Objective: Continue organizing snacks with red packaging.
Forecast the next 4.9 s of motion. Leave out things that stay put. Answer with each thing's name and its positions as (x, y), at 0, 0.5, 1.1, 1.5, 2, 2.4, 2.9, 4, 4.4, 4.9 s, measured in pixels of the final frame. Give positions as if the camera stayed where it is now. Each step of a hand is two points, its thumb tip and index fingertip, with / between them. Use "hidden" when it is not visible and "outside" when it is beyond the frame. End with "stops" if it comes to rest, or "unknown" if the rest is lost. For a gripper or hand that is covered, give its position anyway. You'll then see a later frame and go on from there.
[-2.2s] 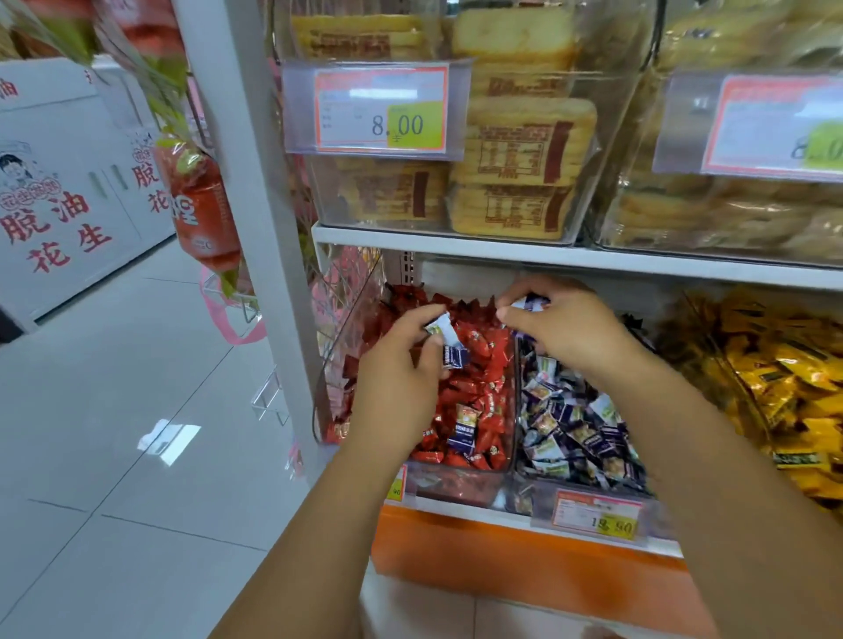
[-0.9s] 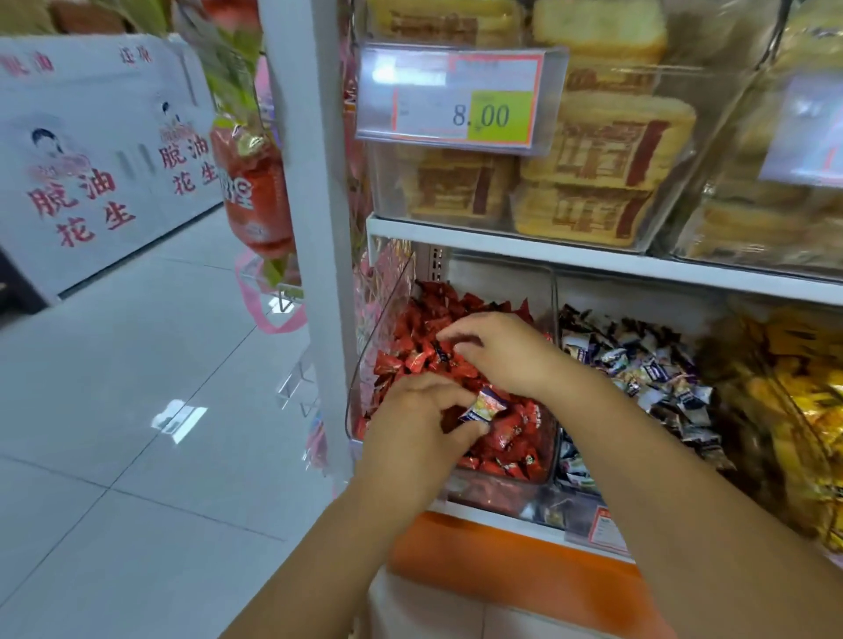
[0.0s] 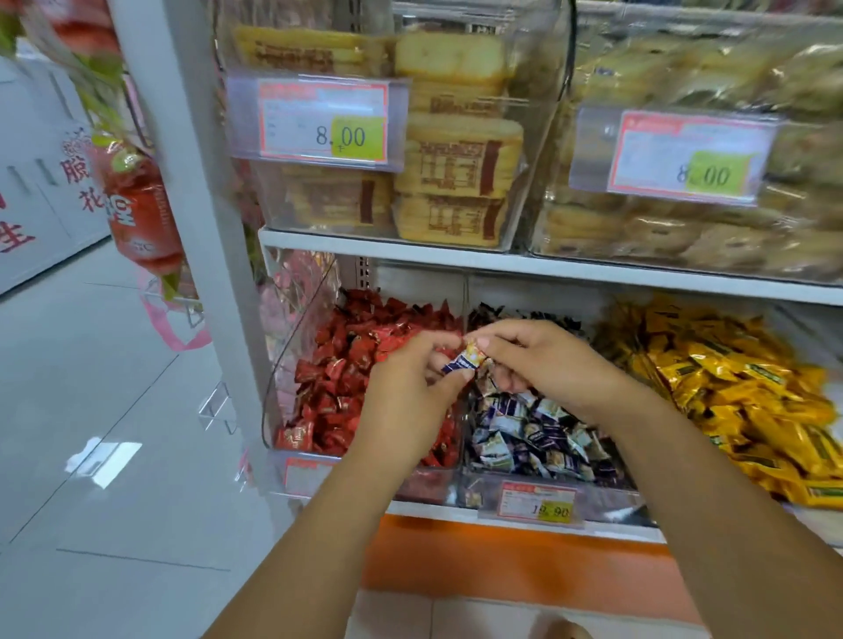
navy and white wrapped candy: hidden hidden (422, 305) (405, 302) (352, 349) (330, 349) (337, 350) (340, 359) (321, 370) (310, 379)
navy and white wrapped candy: hidden hidden hidden hidden hidden hidden (359, 347) (367, 336) (339, 357) (329, 363)
left hand: (468, 368)/(466, 342) (445, 365)/(434, 325) (402, 411)/(379, 350) (398, 395)/(368, 335) (344, 359)/(353, 339) (333, 356)/(332, 340) (357, 350)/(356, 327) (373, 346)/(361, 334) (351, 354)/(339, 357) (342, 360)/(332, 365)
right hand: (477, 335)/(458, 341) (534, 339)/(525, 329) (433, 303)/(424, 303) (404, 306)/(402, 298) (352, 289)/(351, 297) (343, 314)/(345, 306) (363, 362)/(360, 342) (372, 330)/(369, 327) (371, 364)/(370, 319) (379, 360)/(361, 322)

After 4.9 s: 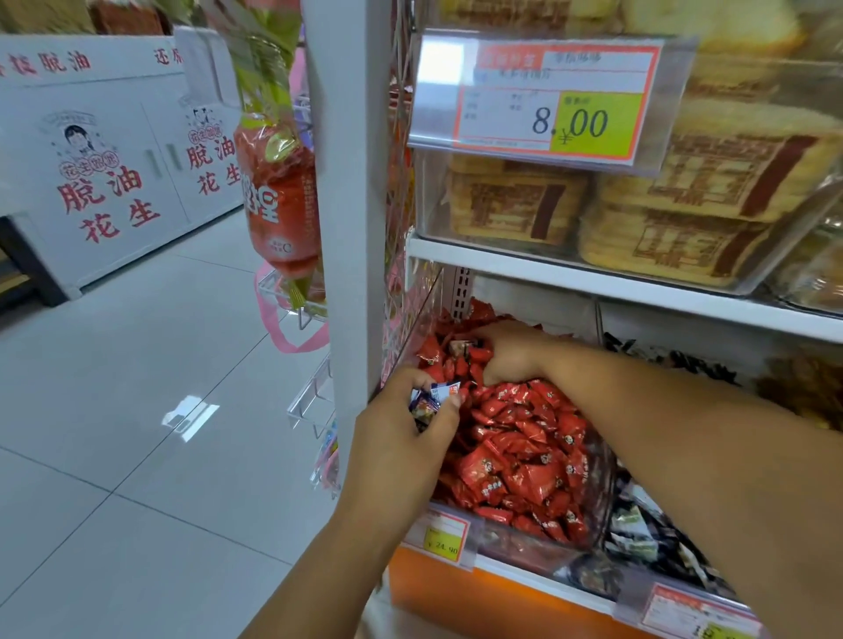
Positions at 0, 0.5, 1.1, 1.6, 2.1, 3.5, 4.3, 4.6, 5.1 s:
navy and white wrapped candy: (421, 408) (422, 419) (423, 417) (420, 412) (427, 397) (427, 403) (701, 419) hidden hidden
navy and white wrapped candy: hidden hidden (492, 371) (496, 363) (511, 345) (488, 364) (806, 434) hidden hidden
left hand: (459, 392)/(447, 396) (452, 409)/(444, 412) (454, 403)/(454, 405) (440, 411)/(444, 404) (458, 383)/(458, 375) (454, 396)/(455, 381) (719, 428)/(728, 394) (754, 476)/(758, 370) (511, 417)/(507, 362)
right hand: (478, 384)/(460, 337) (501, 351)/(488, 331) (472, 335)/(479, 337) (494, 384)/(485, 354) (503, 360)/(489, 338) (494, 377)/(500, 381) (735, 419)/(719, 396) (771, 432)/(746, 392) (550, 325)/(523, 335)

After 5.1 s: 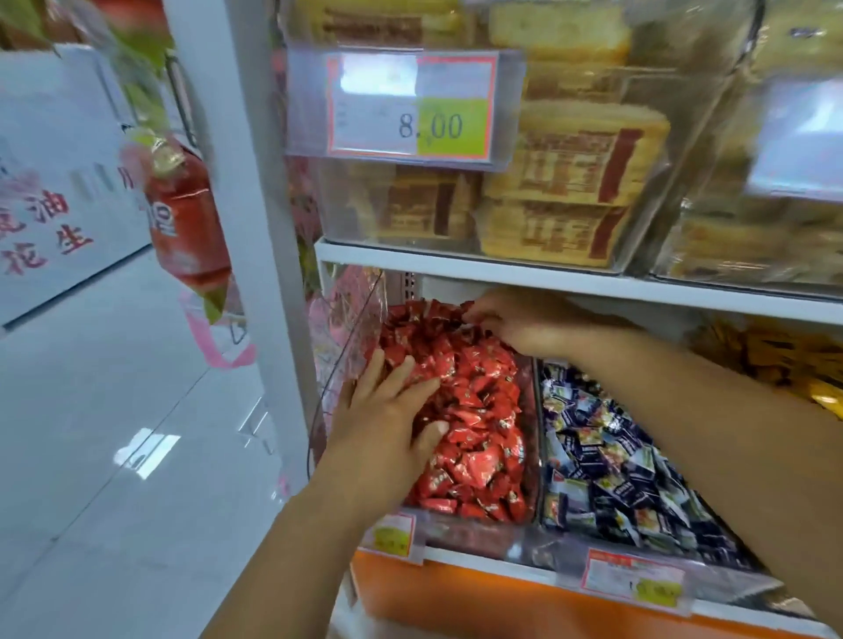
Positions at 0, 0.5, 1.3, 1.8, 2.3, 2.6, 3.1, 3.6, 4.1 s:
navy and white wrapped candy: hidden hidden hidden hidden (377, 348) (377, 348) (412, 341) (417, 365) hidden
left hand: (447, 408)/(441, 356) (429, 410)/(418, 350) (450, 462)/(410, 362) (448, 460)/(392, 351) (447, 453)/(374, 340) (446, 442)/(395, 346) (371, 442)/(403, 405) (364, 391)/(394, 346) (362, 394)/(382, 347)
right hand: (483, 318)/(460, 329) (460, 300)/(465, 315) (445, 384)/(439, 323) (445, 340)/(448, 326) (410, 314)/(411, 311) (411, 308)/(418, 312) (436, 348)/(409, 349) (436, 378)/(403, 364) (418, 347)/(399, 332)

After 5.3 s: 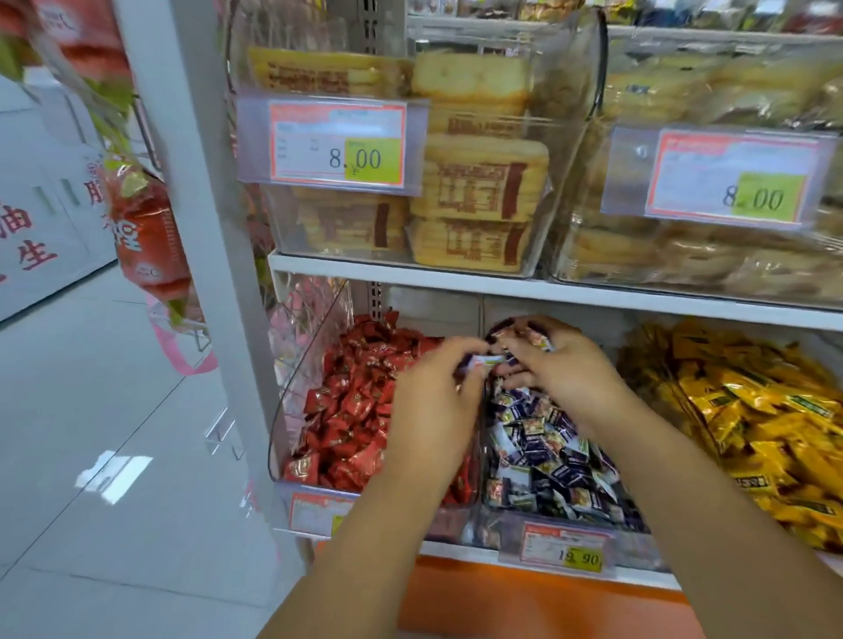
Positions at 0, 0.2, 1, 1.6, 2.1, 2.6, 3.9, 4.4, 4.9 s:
left hand: (478, 367)/(486, 342) (540, 402)/(549, 365) (401, 455)/(354, 361) (404, 452)/(363, 369) (406, 450)/(361, 361) (407, 444)/(350, 362) (414, 449)/(359, 361) (420, 466)/(376, 362) (420, 441)/(403, 385)
right hand: (508, 340)/(500, 334) (563, 361)/(564, 338) (356, 364)/(360, 348) (335, 367)/(351, 347) (354, 369)/(359, 365) (377, 343)/(377, 335) (403, 365)/(389, 352) (379, 374)/(387, 356) (377, 369)/(376, 359)

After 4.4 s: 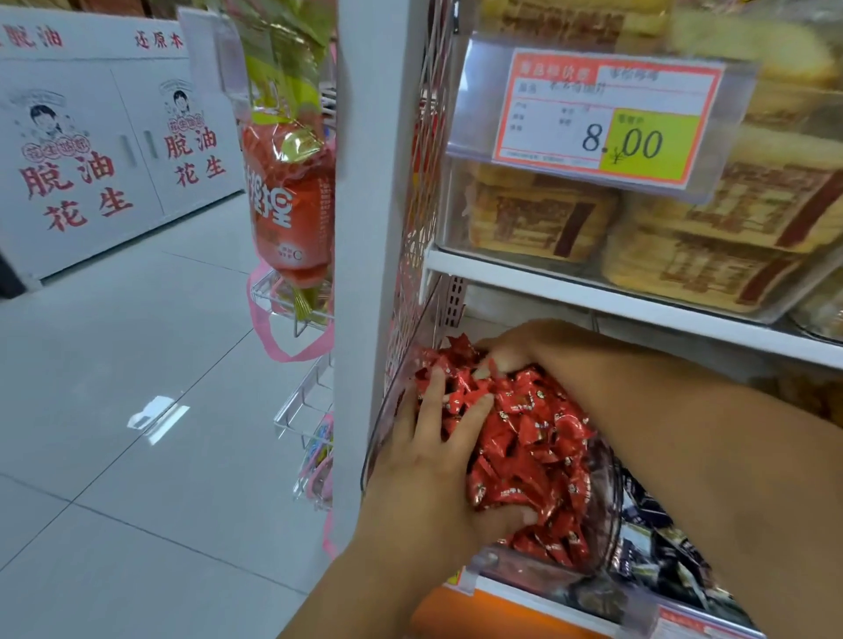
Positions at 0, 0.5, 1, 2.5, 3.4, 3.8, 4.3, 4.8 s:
navy and white wrapped candy: hidden hidden (494, 389) (512, 337) (504, 352) (517, 349) (691, 395) hidden
left hand: (536, 513)/(494, 381) (536, 481)/(511, 408) (520, 472)/(495, 389) (501, 466)/(465, 394) (500, 465)/(465, 394) (499, 467)/(463, 396) (521, 482)/(473, 390) (509, 507)/(482, 393)
right hand: (464, 382)/(468, 361) (460, 376)/(455, 363) (481, 340)/(501, 353) (493, 349)/(492, 335) (505, 358)/(499, 355) (512, 363)/(505, 352) (634, 379)/(623, 356) (538, 448)/(482, 387)

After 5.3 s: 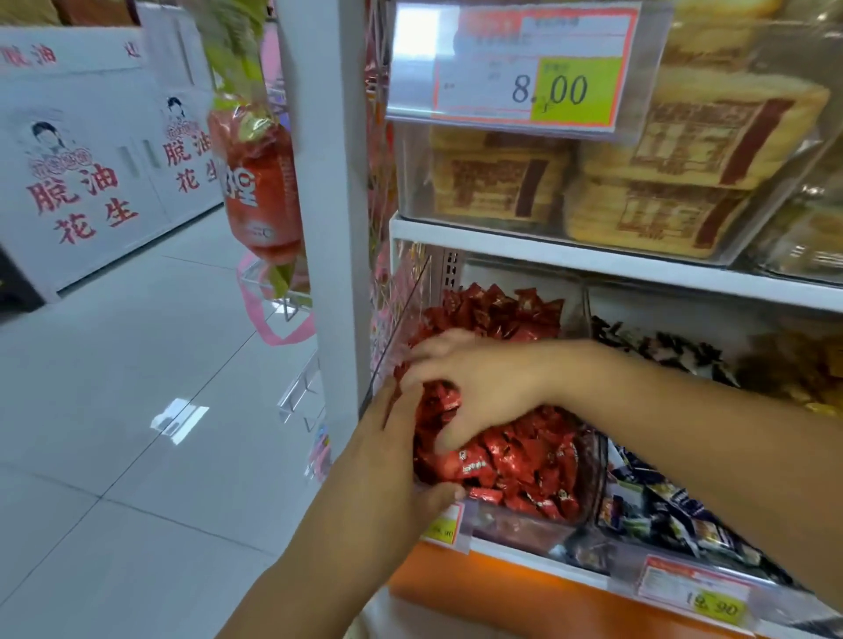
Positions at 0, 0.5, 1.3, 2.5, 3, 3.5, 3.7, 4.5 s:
navy and white wrapped candy: hidden hidden hidden (398, 426) (383, 429) (370, 430) (371, 426) (381, 428)
left hand: (468, 478)/(434, 363) (428, 491)/(422, 406) (412, 472)/(412, 416) (388, 424)/(386, 433) (368, 430)/(370, 449) (359, 429)/(353, 444) (358, 428)/(350, 444) (371, 430)/(365, 445)
right hand: (434, 441)/(395, 386) (459, 435)/(412, 409) (432, 379)/(407, 362) (440, 480)/(394, 452) (472, 383)/(442, 362) (424, 451)/(387, 429) (439, 403)/(409, 377) (464, 400)/(437, 363)

